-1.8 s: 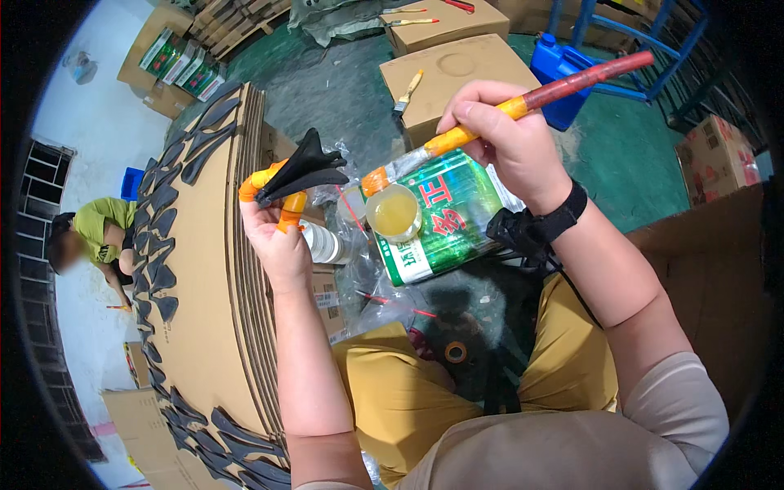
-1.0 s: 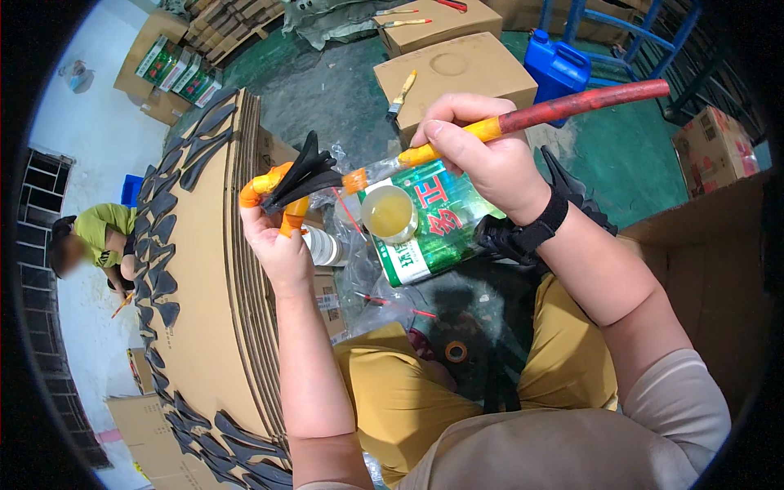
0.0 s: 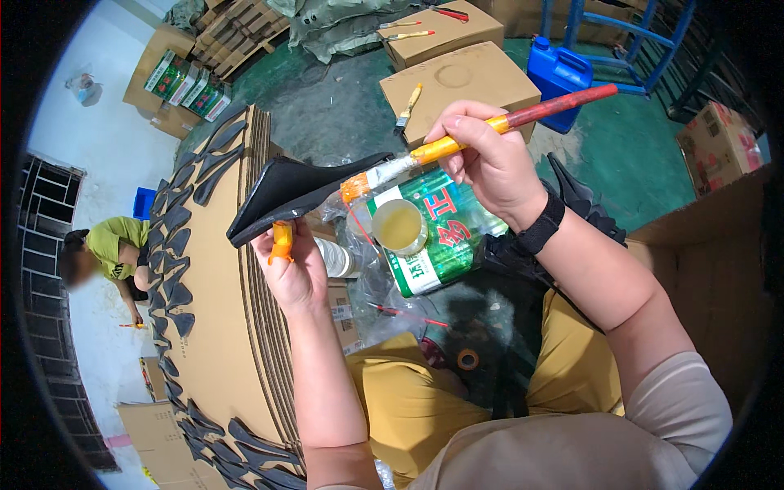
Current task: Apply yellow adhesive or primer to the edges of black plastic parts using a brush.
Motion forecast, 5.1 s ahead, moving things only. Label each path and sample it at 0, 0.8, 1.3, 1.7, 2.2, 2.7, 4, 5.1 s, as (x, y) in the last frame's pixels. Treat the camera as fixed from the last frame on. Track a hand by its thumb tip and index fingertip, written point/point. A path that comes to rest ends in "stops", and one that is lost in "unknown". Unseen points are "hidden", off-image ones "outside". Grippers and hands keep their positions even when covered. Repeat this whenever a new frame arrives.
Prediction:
red and yellow long-handled brush: (490, 127) (485, 130) (482, 130) (485, 129) (483, 129) (481, 129) (406, 252) (397, 217)
black forked plastic part: (296, 189) (293, 192) (286, 193) (279, 195) (260, 206) (251, 217) (326, 229) (340, 223)
left hand: (268, 232)/(256, 212) (257, 241)/(257, 221) (244, 244)/(251, 221) (240, 244)/(246, 223) (235, 251)/(234, 236) (227, 259)/(226, 247) (331, 244)/(289, 228) (361, 289)/(339, 257)
right hand: (450, 118)/(437, 137) (441, 126)/(431, 143) (440, 122)/(427, 142) (442, 123)/(432, 138) (444, 120)/(436, 136) (441, 121)/(432, 139) (361, 260)/(367, 251) (355, 220)/(364, 224)

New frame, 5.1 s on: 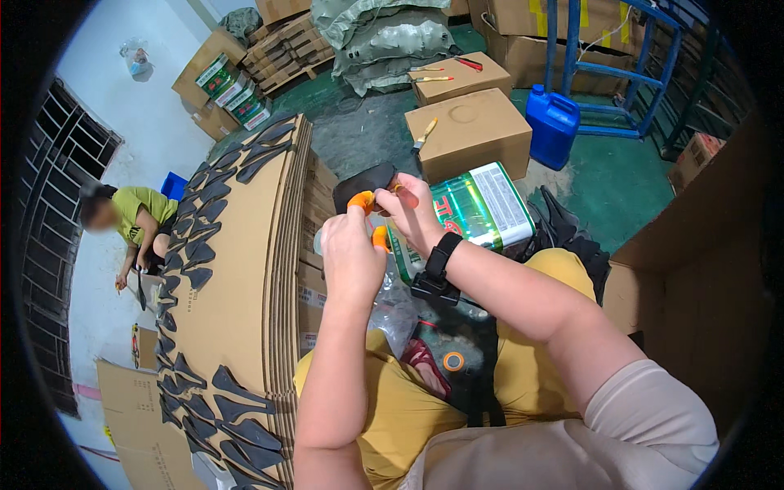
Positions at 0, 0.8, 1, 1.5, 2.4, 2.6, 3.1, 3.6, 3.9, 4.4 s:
red and yellow long-handled brush: (404, 194) (396, 231) (426, 173) (423, 178) (459, 112) (458, 115) (456, 117) (469, 123) (462, 129) (443, 133)
black forked plastic part: (365, 185) (365, 253) (334, 236) (322, 194) (372, 180) (384, 176) (385, 175) (362, 177) (345, 189) (332, 198)
left hand: (372, 231)/(362, 200) (358, 251)/(338, 186) (325, 234)/(306, 195) (307, 206)/(288, 187) (359, 192)/(350, 173) (366, 189)/(358, 168) (369, 188)/(357, 169) (347, 189)/(331, 169) (321, 204)/(303, 187) (305, 215)/(285, 199)
right hand: (375, 190)/(380, 196) (375, 243)/(380, 232) (397, 182)/(397, 192) (410, 194)/(412, 198) (437, 111)/(430, 124) (435, 115)/(427, 126) (429, 118)/(423, 132) (443, 128)/(442, 137) (436, 131)/(435, 141) (414, 139)/(413, 149)

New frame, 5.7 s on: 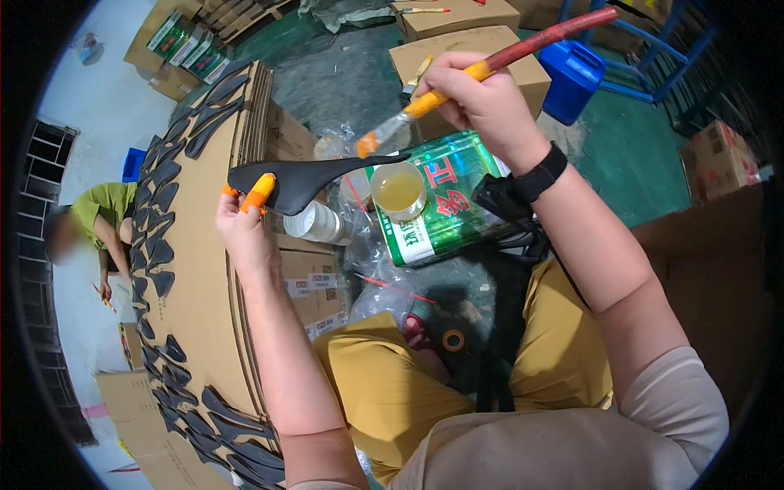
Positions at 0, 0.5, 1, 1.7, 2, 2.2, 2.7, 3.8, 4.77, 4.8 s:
red and yellow long-handled brush: (478, 71) (471, 96) (483, 99) (521, 91) (518, 91) (536, 79) (535, 82) (434, 103) (472, 75) (478, 74)
black forked plastic part: (304, 180) (314, 177) (310, 179) (295, 189) (293, 194) (297, 204) (297, 210) (294, 211) (348, 219) (349, 217)
left hand: (258, 189)/(248, 170) (256, 192)/(252, 168) (252, 193)/(249, 172) (232, 201)/(228, 183) (230, 211)/(223, 187) (224, 231)/(210, 195) (224, 247)/(196, 206) (275, 254)/(260, 247) (341, 274)/(335, 266) (341, 274)/(335, 267)
right hand: (429, 78)/(425, 98) (421, 108)/(425, 120) (436, 110)/(439, 120) (481, 98)/(480, 113) (476, 97)/(475, 115) (497, 81)/(493, 98) (492, 90)/(489, 110) (410, 123)/(412, 128) (438, 94)/(437, 113) (440, 89)/(440, 108)

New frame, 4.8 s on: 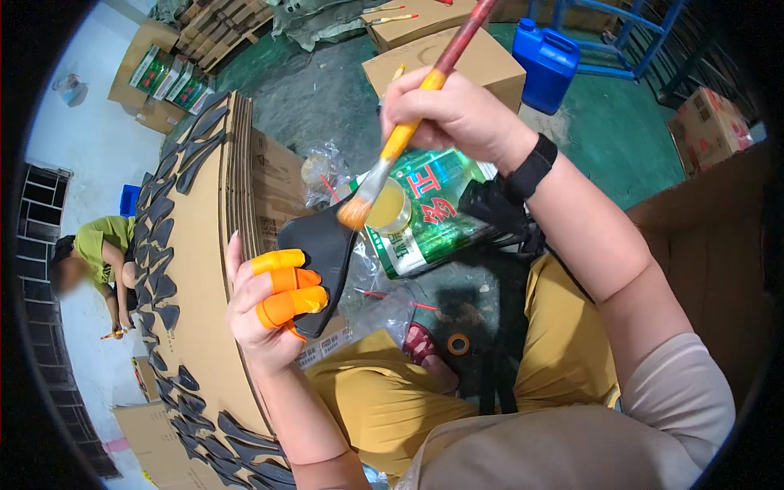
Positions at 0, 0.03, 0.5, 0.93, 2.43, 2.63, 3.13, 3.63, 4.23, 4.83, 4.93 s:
red and yellow long-handled brush: (429, 86) (436, 83) (450, 79) (448, 87) (535, 46) (546, 62) (449, 132) (544, 81) (509, 164) (494, 176) (497, 176)
black forked plastic part: (326, 245) (326, 243) (343, 240) (337, 240) (283, 195) (283, 170) (390, 97) (463, 82) (466, 179) (462, 183) (463, 184)
left hand: (326, 297)/(318, 291) (326, 297)/(319, 292) (340, 295)/(334, 292) (338, 291)/(328, 287) (246, 245)/(216, 230) (252, 217)/(232, 204) (358, 146)/(329, 128) (424, 144)/(406, 101) (457, 232)/(451, 219) (456, 241)/(459, 225) (458, 240)/(463, 222)
right hand: (397, 111)/(399, 129) (399, 105)/(402, 123) (417, 101)/(418, 116) (416, 119)/(413, 142) (497, 40)/(487, 52) (527, 36)/(499, 40) (419, 139)/(437, 115) (506, 85)/(515, 84) (493, 177)/(507, 156) (490, 186)/(496, 165) (495, 186)/(498, 165)

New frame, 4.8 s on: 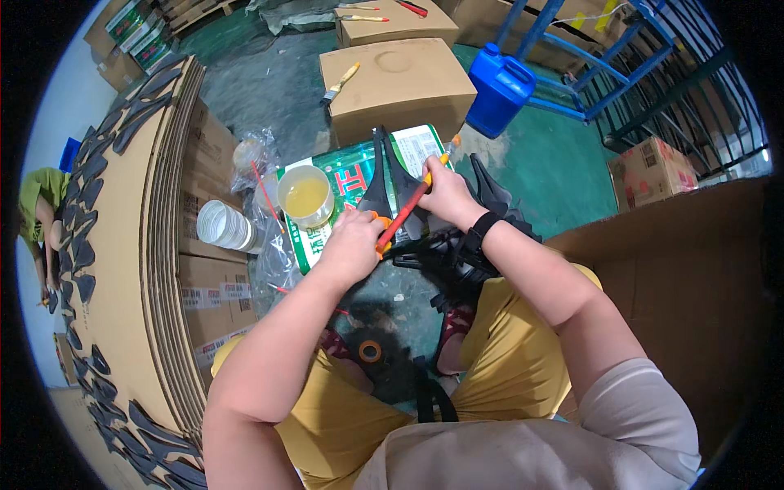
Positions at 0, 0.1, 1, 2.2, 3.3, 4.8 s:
red and yellow long-handled brush: (424, 185) (427, 185) (445, 94) (325, 164) (373, 153) (492, 188)
black forked plastic part: (391, 186) (391, 188) (392, 195) (378, 208) (378, 208) (392, 201)
left hand: (376, 244)/(381, 228) (379, 243)/(385, 226) (380, 262)/(377, 257) (373, 318)/(377, 314) (382, 324)/(393, 296) (369, 269)/(370, 251)
right hand: (418, 194)/(428, 174) (423, 195)/(430, 175) (398, 98)/(388, 106) (301, 185)/(308, 178) (343, 163)/(338, 168) (475, 178)/(461, 186)

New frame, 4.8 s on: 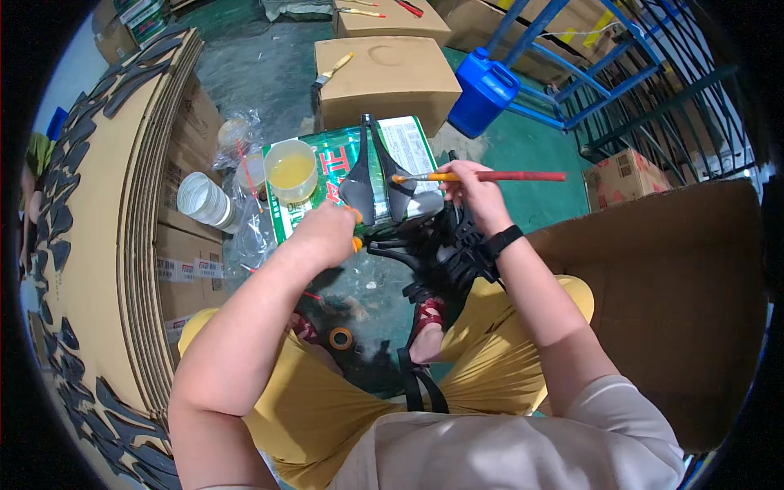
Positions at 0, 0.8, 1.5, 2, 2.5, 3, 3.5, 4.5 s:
red and yellow long-handled brush: (472, 176) (451, 206) (452, 180) (448, 179) (459, 179) (450, 169) (459, 215) (446, 192)
left hand: (347, 248)/(349, 231) (342, 220)/(349, 211) (347, 222)/(351, 210) (346, 219)/(351, 214) (349, 226)/(350, 211) (347, 229)/(348, 212) (346, 226)/(350, 210) (321, 226)/(336, 203)
right hand: (456, 165)/(442, 173) (426, 205)/(424, 211) (425, 177)/(421, 178) (425, 176)/(422, 178) (436, 180)/(434, 180) (429, 174)/(428, 180) (432, 219)/(430, 225) (413, 192)/(411, 199)

